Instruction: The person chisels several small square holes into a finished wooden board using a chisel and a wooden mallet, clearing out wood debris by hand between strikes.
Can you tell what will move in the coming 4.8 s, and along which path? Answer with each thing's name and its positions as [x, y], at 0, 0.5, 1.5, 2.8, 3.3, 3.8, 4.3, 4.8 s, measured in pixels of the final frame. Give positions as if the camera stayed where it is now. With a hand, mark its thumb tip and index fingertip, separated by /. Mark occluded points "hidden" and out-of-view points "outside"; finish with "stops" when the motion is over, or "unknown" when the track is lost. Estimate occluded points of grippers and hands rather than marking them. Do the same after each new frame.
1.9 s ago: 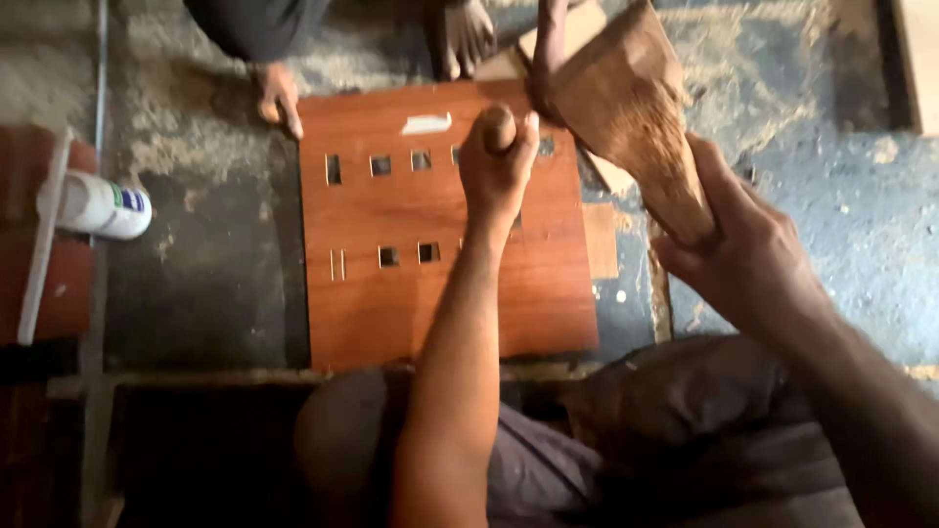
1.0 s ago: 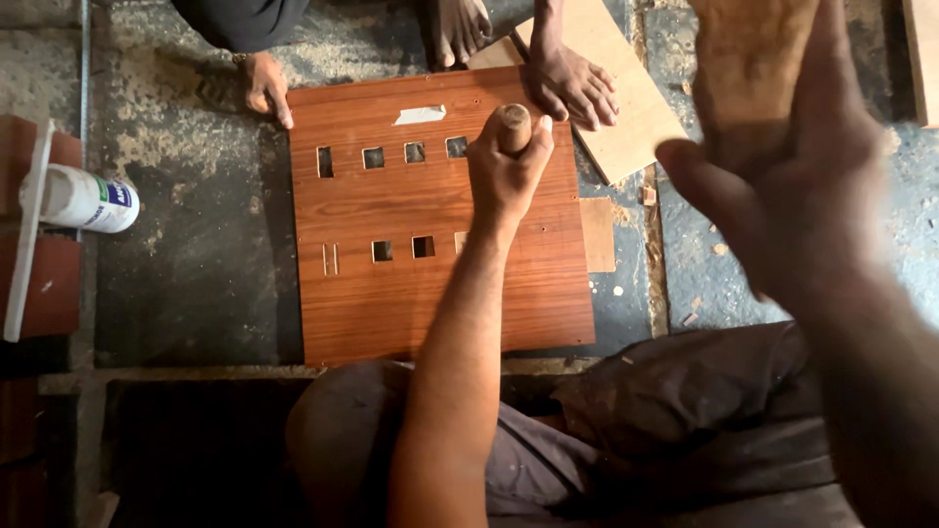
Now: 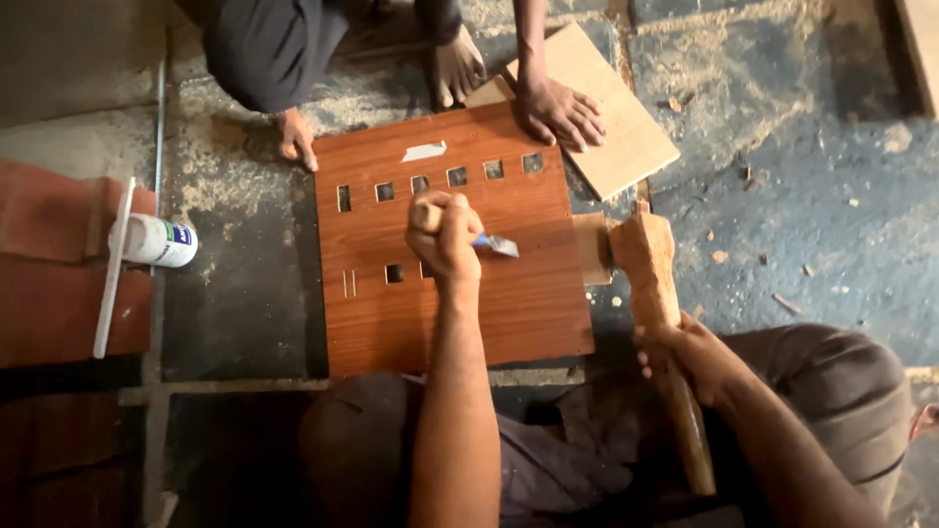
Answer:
wooden-handled chisel: [464, 233] [470, 235] [476, 228] [494, 217] stops
wooden mallet: [660, 323] [654, 323] [649, 324] [593, 213] [614, 230] [607, 209] [545, 215] [669, 311]
left hand: [460, 197]/[457, 204] [458, 195]/[460, 216] [472, 188]/[472, 207] [523, 195]/[512, 200] [503, 187]/[496, 202] [514, 200]/[504, 214] [533, 212]/[501, 203] [525, 208]/[509, 178]
right hand: [650, 328]/[646, 322] [644, 331]/[637, 316] [636, 334]/[632, 316] [627, 300]/[637, 203] [642, 329]/[662, 232] [642, 328]/[668, 206] [601, 308]/[594, 215] [667, 336]/[657, 316]

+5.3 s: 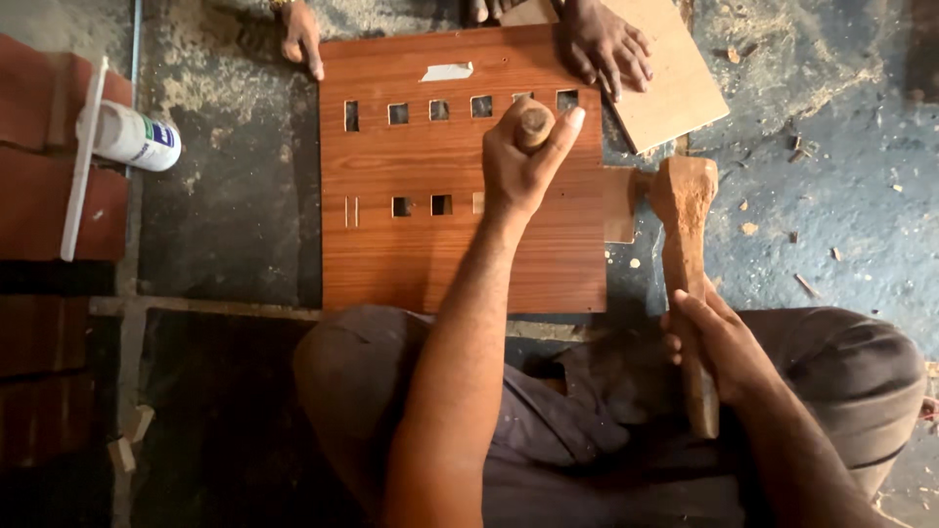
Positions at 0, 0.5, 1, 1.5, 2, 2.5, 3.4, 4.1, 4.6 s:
wooden-handled chisel: [530, 132] [548, 133] [548, 138] [548, 153] [546, 177] [537, 162] [533, 178] [509, 141] [453, 164]
wooden mallet: [685, 271] [687, 270] [721, 240] [680, 216] [634, 191] [686, 247] [727, 219] [686, 269] [679, 270]
left hand: [575, 114]/[552, 136] [587, 119]/[564, 139] [585, 121]/[570, 138] [586, 138]/[565, 153] [581, 161]/[565, 151] [573, 147]/[552, 165] [568, 163]/[551, 177] [554, 128]/[516, 115] [417, 117]/[424, 132]
right hand: [682, 296]/[672, 288] [682, 295]/[673, 290] [710, 315]/[705, 283] [827, 373]/[859, 269] [658, 294]/[697, 190] [684, 342]/[734, 253] [693, 318]/[773, 201] [674, 315]/[676, 276] [674, 293]/[662, 286]

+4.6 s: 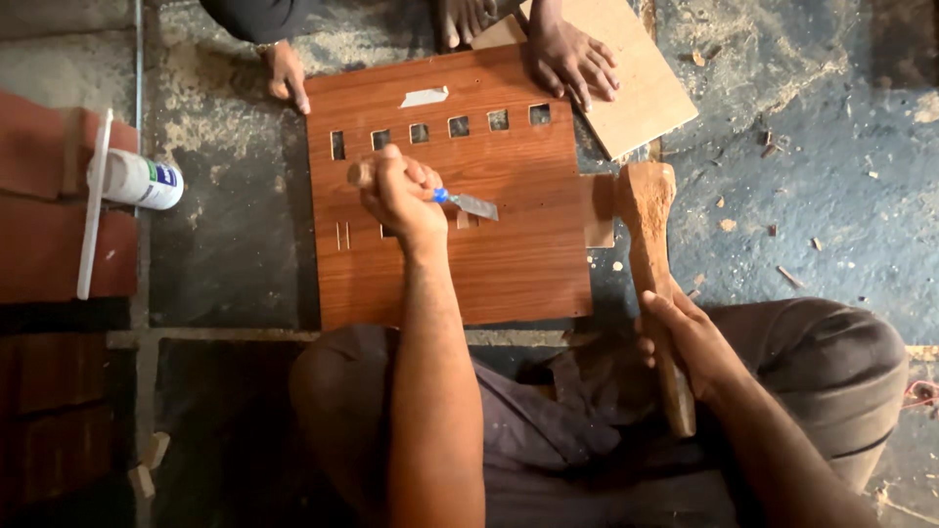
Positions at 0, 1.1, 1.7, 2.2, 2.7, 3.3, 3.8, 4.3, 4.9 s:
wooden-handled chisel: [425, 191] [449, 196] [456, 178] [461, 193] [455, 186] [456, 187] stops
wooden mallet: [653, 276] [646, 236] [528, 142] [557, 164] [545, 162] [534, 160] [507, 172] [544, 148] [539, 188]
left hand: [387, 150]/[396, 163] [428, 153]/[443, 174] [484, 157]/[482, 173] [464, 149]/[466, 170] [460, 143]/[464, 169] [468, 153]/[471, 172] [465, 159]/[469, 160] [475, 148]/[476, 169] [485, 160]/[483, 175]
right hand: [649, 298]/[639, 291] [644, 301]/[665, 238] [548, 229]/[559, 186] [594, 268]/[620, 155] [572, 278]/[608, 131] [547, 266]/[597, 95] [562, 264]/[564, 158] [580, 277]/[617, 144] [560, 300]/[628, 136]

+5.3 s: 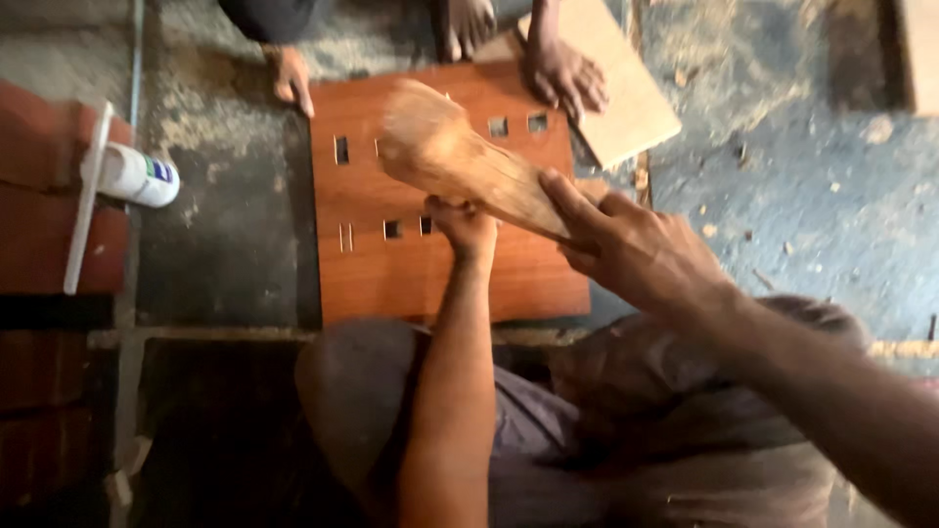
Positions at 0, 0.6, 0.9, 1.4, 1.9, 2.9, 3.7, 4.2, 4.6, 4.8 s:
wooden-handled chisel: [462, 208] [488, 157] [500, 152] [504, 141] [516, 145] [520, 158] [520, 215] [478, 167] [494, 166] [498, 159]
wooden mallet: [499, 183] [661, 239] [665, 230] [838, 170] [589, 145] [701, 206] [589, 211] [661, 273] [668, 266] [668, 257]
left hand: [487, 179]/[474, 172] [522, 126]/[502, 133] [535, 128]/[514, 134] [544, 124]/[524, 127] [540, 133]/[524, 131] [554, 147]/[539, 154] [552, 198]/[533, 195] [500, 142]/[491, 157] [533, 144]/[513, 160] [537, 145]/[518, 155]
right hand: [565, 257]/[554, 172] [656, 319]/[691, 246] [659, 313]/[699, 245] [730, 248]/[766, 190] [619, 243]/[640, 147] [680, 314]/[724, 218] [626, 279]/[629, 207] [653, 354]/[691, 285] [659, 347]/[697, 278] [658, 348]/[699, 278]

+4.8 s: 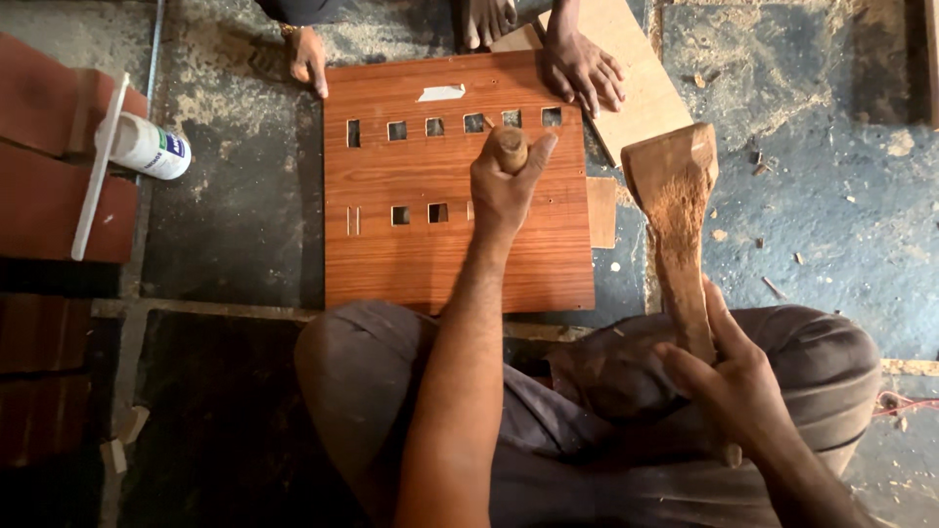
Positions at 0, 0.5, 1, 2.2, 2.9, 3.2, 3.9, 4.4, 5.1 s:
wooden-handled chisel: [511, 154] [533, 146] [532, 141] [524, 150] [531, 164] [478, 172] [481, 181] [492, 169] [516, 195]
wooden mallet: [679, 261] [665, 189] [644, 86] [691, 199] [701, 192] [638, 244] [645, 287] [668, 225] [559, 168]
left hand: [551, 141]/[531, 151] [566, 135]/[547, 136] [564, 132]/[545, 134] [563, 141]/[548, 147] [561, 167]/[544, 167] [511, 137]/[495, 146] [486, 141]/[483, 165] [519, 145]/[506, 163] [535, 167]/[528, 178]
right hand: [663, 353]/[709, 284] [711, 250]/[763, 159] [654, 174]/[671, 75] [679, 300]/[734, 204] [658, 220]/[668, 169] [633, 312]/[664, 237] [631, 328]/[630, 301] [646, 304]/[660, 267] [606, 206]/[588, 120]

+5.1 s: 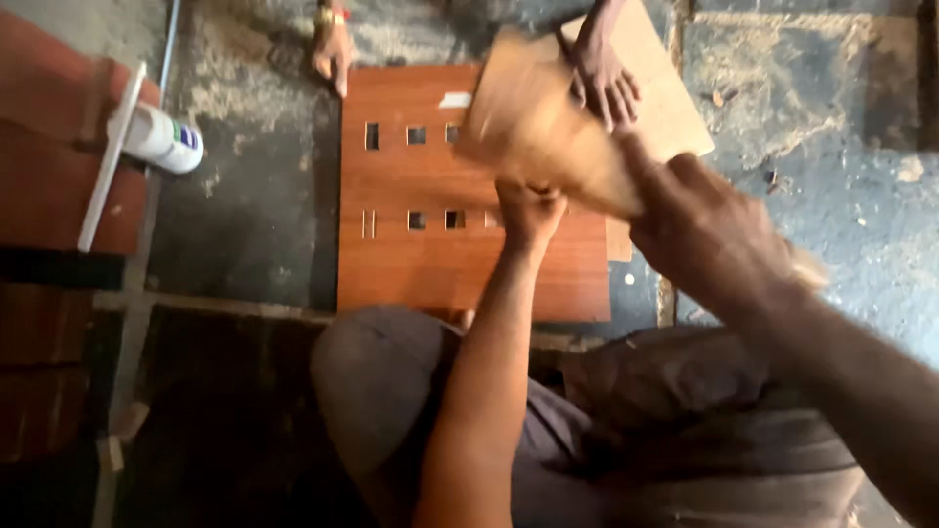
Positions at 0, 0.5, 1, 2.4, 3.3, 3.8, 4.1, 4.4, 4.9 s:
wooden-handled chisel: [537, 192] [530, 180] [521, 166] [519, 145] [530, 140] [535, 143] [536, 143] [550, 140] [531, 145]
wooden mallet: [594, 169] [579, 193] [663, 295] [650, 286] [645, 294] [660, 282] [757, 205] [733, 199] [694, 189]
left hand: [559, 164]/[551, 176] [562, 152]/[544, 138] [548, 137]/[534, 157] [549, 119]/[534, 119] [563, 125]/[548, 133] [575, 132]/[557, 141] [574, 134]/[558, 143] [584, 135]/[566, 141] [565, 130]/[548, 138]
right hand: [640, 210]/[631, 122] [641, 233]/[618, 162] [645, 330]/[643, 308] [633, 317]/[630, 292] [626, 326]/[631, 308] [643, 321]/[646, 284] [704, 287]/[716, 262] [781, 214]/[768, 176] [663, 258]/[720, 163]

